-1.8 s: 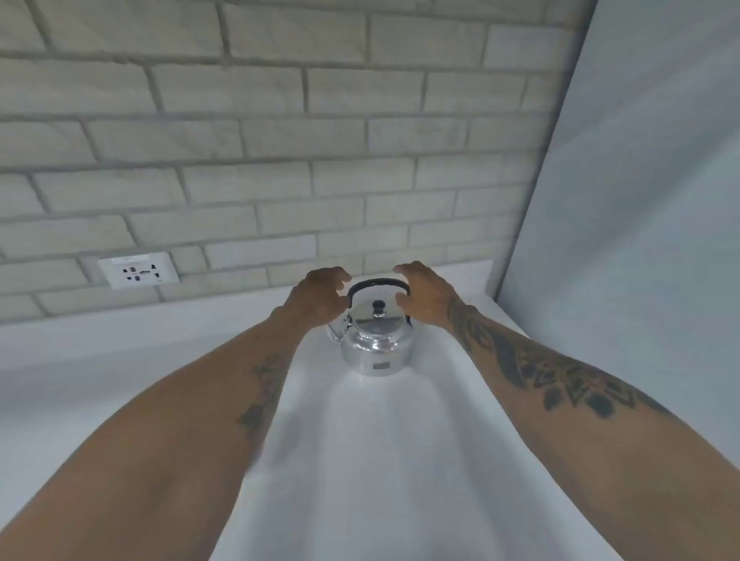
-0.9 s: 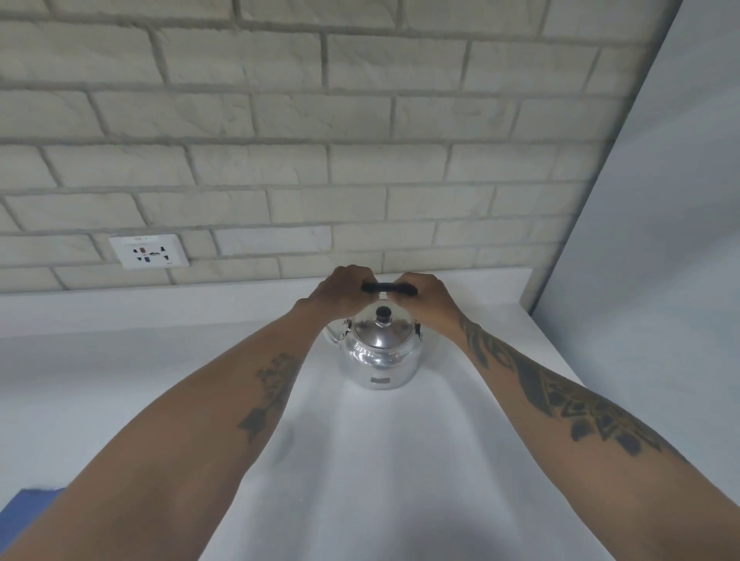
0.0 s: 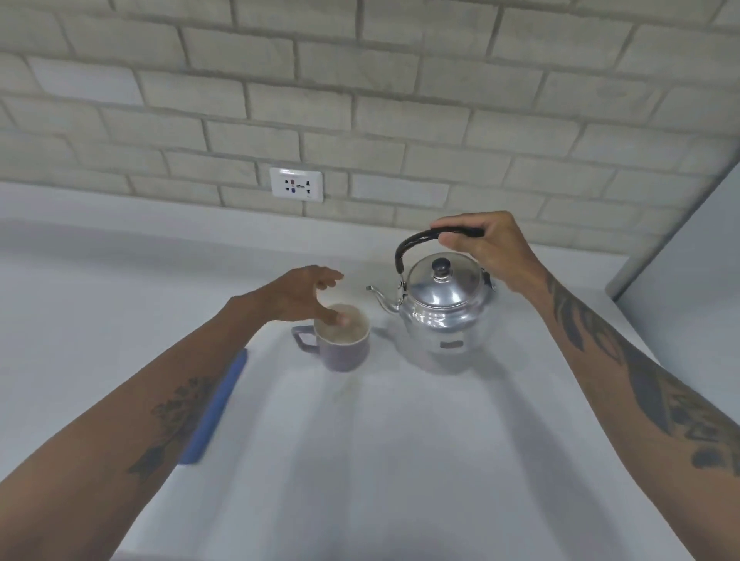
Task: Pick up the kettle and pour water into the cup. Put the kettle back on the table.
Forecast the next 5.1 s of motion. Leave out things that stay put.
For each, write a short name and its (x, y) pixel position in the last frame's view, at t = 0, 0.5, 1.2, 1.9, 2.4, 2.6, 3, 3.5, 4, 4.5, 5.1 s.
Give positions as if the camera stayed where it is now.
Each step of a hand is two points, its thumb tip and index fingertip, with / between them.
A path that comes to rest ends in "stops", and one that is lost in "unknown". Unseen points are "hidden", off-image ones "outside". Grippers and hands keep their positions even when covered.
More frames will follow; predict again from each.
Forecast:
silver kettle with black handle: (443, 313) (450, 299) (458, 290) (456, 285) (453, 280) (454, 278) (453, 273) (449, 291) (446, 311) (472, 298) (487, 299)
left hand: (345, 324)/(342, 281) (342, 355)/(334, 325) (342, 355)/(338, 315) (342, 356)/(338, 316) (342, 356)/(337, 316) (342, 355)/(338, 316) (341, 356)/(337, 314) (342, 357)/(335, 314) (367, 296)/(366, 251) (464, 230)/(466, 222) (490, 240)/(486, 237)
right hand: (442, 240)/(435, 225) (406, 236)/(399, 227) (401, 235)/(391, 228) (391, 232)/(382, 226) (384, 233)/(374, 228) (383, 231)/(374, 228) (379, 226)/(371, 222) (402, 237)/(391, 229) (444, 235)/(436, 224) (497, 226)/(495, 222) (516, 242)/(513, 245)

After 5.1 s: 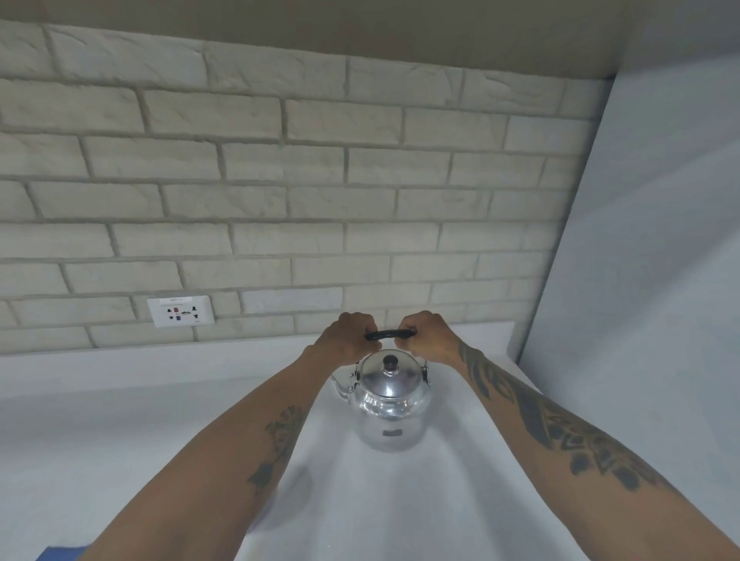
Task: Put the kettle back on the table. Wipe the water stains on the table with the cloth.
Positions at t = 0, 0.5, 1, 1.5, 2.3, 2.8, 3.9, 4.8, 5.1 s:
folded blue cloth: (62, 554) (62, 554) (62, 554) (62, 554) outside outside (405, 534) (326, 526) outside
left hand: (378, 345)/(374, 342) (375, 351)/(371, 348) (358, 351)/(354, 328) (171, 438)/(141, 379) outside outside outside/(355, 557) outside outside
right hand: (402, 342)/(400, 345) (397, 348)/(396, 352) (391, 352)/(385, 341) (217, 393)/(225, 342) outside/(37, 560) outside (400, 506)/(390, 478) outside/(301, 524) outside

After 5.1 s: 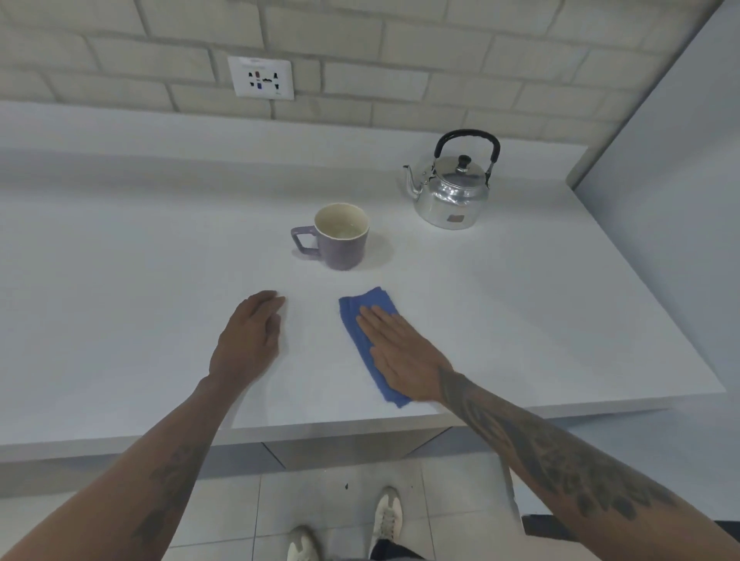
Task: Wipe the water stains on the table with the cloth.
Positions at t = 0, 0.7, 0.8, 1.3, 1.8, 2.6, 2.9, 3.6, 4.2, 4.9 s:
folded blue cloth: (377, 345) (394, 350) (417, 320) (383, 327) (310, 315) (422, 278) (428, 279) (427, 274) (367, 236) (215, 306)
left hand: (270, 318)/(279, 300) (271, 319)/(279, 300) (271, 317)/(279, 299) (270, 318)/(278, 300) (269, 318)/(264, 295) (313, 313)/(304, 289) (416, 282)/(403, 271) (416, 291)/(405, 290) (361, 270)/(356, 267) (215, 342)/(197, 344)
right hand: (376, 346)/(370, 321) (392, 352)/(384, 321) (410, 317)/(407, 293) (374, 320)/(374, 301) (302, 315)/(301, 283) (406, 269)/(411, 249) (422, 249)/(419, 227) (434, 244)/(438, 240) (379, 191)/(371, 184) (231, 256)/(227, 256)

